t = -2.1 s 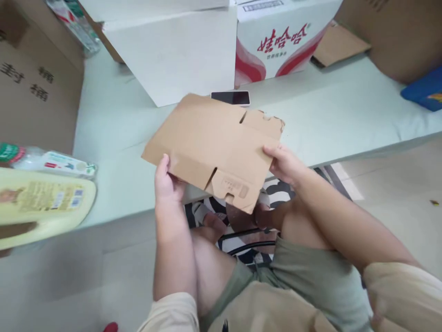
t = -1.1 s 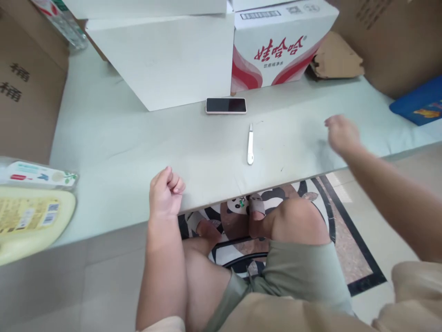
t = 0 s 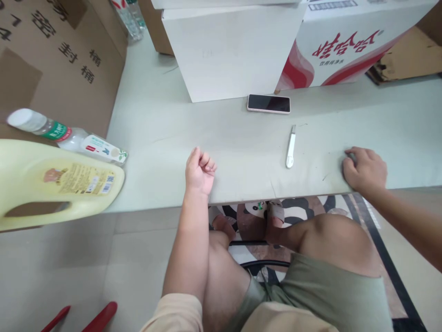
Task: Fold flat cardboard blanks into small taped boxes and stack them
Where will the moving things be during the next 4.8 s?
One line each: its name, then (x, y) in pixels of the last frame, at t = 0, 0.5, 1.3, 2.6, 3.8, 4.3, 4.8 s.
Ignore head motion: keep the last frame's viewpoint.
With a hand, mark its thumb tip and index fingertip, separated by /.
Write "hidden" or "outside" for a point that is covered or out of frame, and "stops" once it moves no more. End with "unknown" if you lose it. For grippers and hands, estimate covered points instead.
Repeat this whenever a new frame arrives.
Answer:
white utility knife: (291, 148) (291, 148) (291, 148) (219, 151) (206, 150) (203, 152) (198, 149)
left hand: (201, 142)/(197, 162) (193, 142)/(196, 159) (179, 147)/(178, 170) (205, 147)/(211, 153) (196, 144)/(204, 145) (190, 147)/(197, 148) (177, 146)/(180, 146)
right hand: (347, 156)/(344, 152) (347, 157)/(344, 152) (310, 152)/(318, 147) (240, 163)/(240, 158) (250, 172)/(250, 168) (251, 173)/(251, 170) (192, 163)/(192, 154)

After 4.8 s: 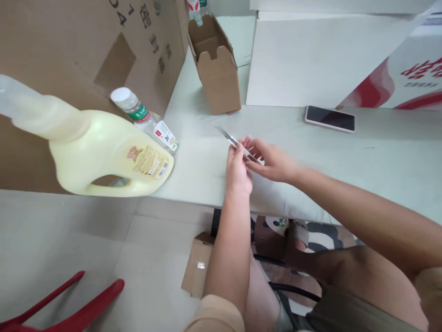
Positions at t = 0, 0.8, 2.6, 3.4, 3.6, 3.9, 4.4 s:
white utility knife: (240, 148) (232, 51) (316, 152) (344, 128) (348, 131) (357, 134) (382, 151)
small taped brown cardboard box: (215, 66) (219, 76) (336, 158) (333, 163) (331, 162) (335, 166) (340, 178)
left hand: (240, 142)/(243, 143) (229, 149)/(230, 143) unknown
right hand: (248, 162)/(248, 153) (238, 70)/(240, 68) (376, 162)/(369, 155) (403, 163)/(403, 151) (408, 158)/(397, 142) (418, 157)/(395, 143) outside/(399, 168)

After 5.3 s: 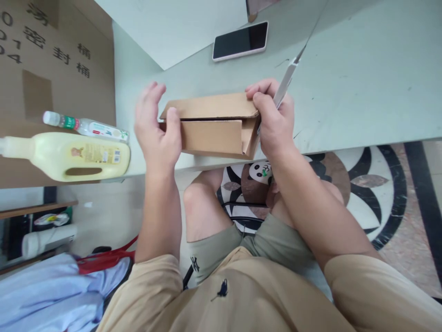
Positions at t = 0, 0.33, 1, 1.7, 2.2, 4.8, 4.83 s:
white utility knife: (291, 70) (290, 70) (288, 66) (292, 64) (291, 68) (267, 82) (262, 87)
small taped brown cardboard box: (209, 126) (221, 125) (222, 125) (224, 125) (224, 125) (221, 106) (215, 112)
left hand: (176, 109)/(169, 91) (192, 110)/(195, 99) (199, 118)/(198, 95) (204, 121)/(205, 99) (198, 118)/(198, 98) unknown
right hand: (253, 84)/(245, 102) (251, 86)/(245, 100) (254, 85)/(248, 94) (253, 81)/(247, 93) (258, 79)/(248, 96) (232, 113)/(219, 128) (229, 117)/(218, 131)

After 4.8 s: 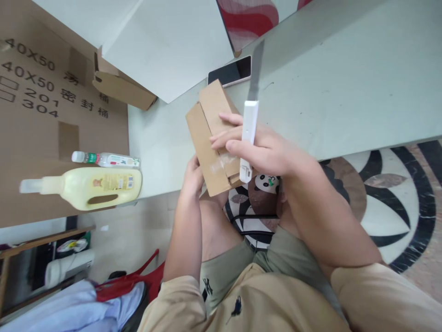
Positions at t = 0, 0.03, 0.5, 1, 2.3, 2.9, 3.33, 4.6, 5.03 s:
white utility knife: (250, 115) (246, 119) (307, 98) hidden (245, 222) (253, 217) (285, 237) (278, 111) (278, 112)
small taped brown cardboard box: (214, 138) (213, 139) (226, 140) (227, 139) (237, 138) (233, 137) (234, 138) (226, 142) (202, 165)
right hand: (223, 144)/(215, 156) (222, 146)/(215, 158) (248, 124)/(237, 123) unknown

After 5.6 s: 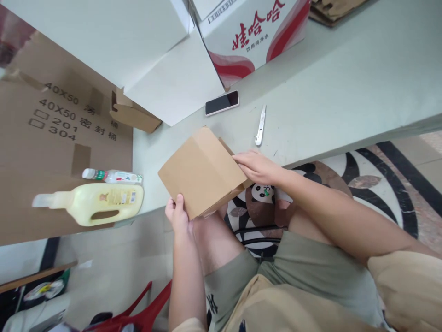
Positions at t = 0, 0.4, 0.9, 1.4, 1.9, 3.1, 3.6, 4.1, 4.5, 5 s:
small taped brown cardboard box: (203, 173) (193, 168) (198, 165) (199, 165) (194, 172) (220, 185) (211, 196) (204, 195) (198, 193) (203, 173)
left hand: (180, 191)/(177, 191) (176, 187)/(176, 181) (194, 195)/(194, 186) (191, 193)/(198, 192) (197, 209)/(201, 213) unknown
right hand: (236, 165)/(224, 164) (233, 174)/(229, 165) (230, 170)/(227, 156) (227, 171)/(225, 155) (225, 177)/(221, 159) (248, 149)/(259, 160) (246, 152)/(259, 164) (239, 165)/(238, 167) (240, 168)/(249, 169) (245, 152)/(256, 155)

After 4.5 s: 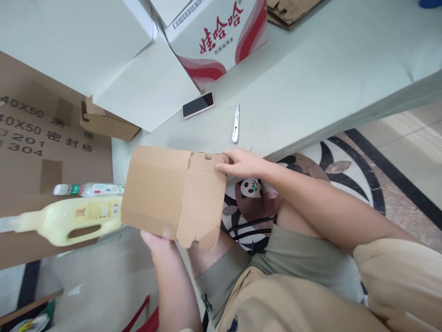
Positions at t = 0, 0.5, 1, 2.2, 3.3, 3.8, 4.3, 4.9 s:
small taped brown cardboard box: (174, 196) (178, 175) (189, 142) (180, 138) (193, 31) (193, 31) hidden hidden
small open brown cardboard box: (109, 124) (109, 124) (109, 124) (109, 124) (109, 124) (109, 124) (109, 124) (118, 130)
left hand: (139, 209)/(149, 199) (140, 192)/(144, 186) (151, 156)/(162, 150) (151, 158)/(160, 146) (155, 154)/(161, 147) (146, 163)/(151, 157) (133, 173)/(135, 168) (127, 183)/(131, 180)
right hand: (217, 167)/(226, 167) (220, 152)/(232, 154) (216, 142)/(218, 147) (220, 133)/(227, 129) unknown

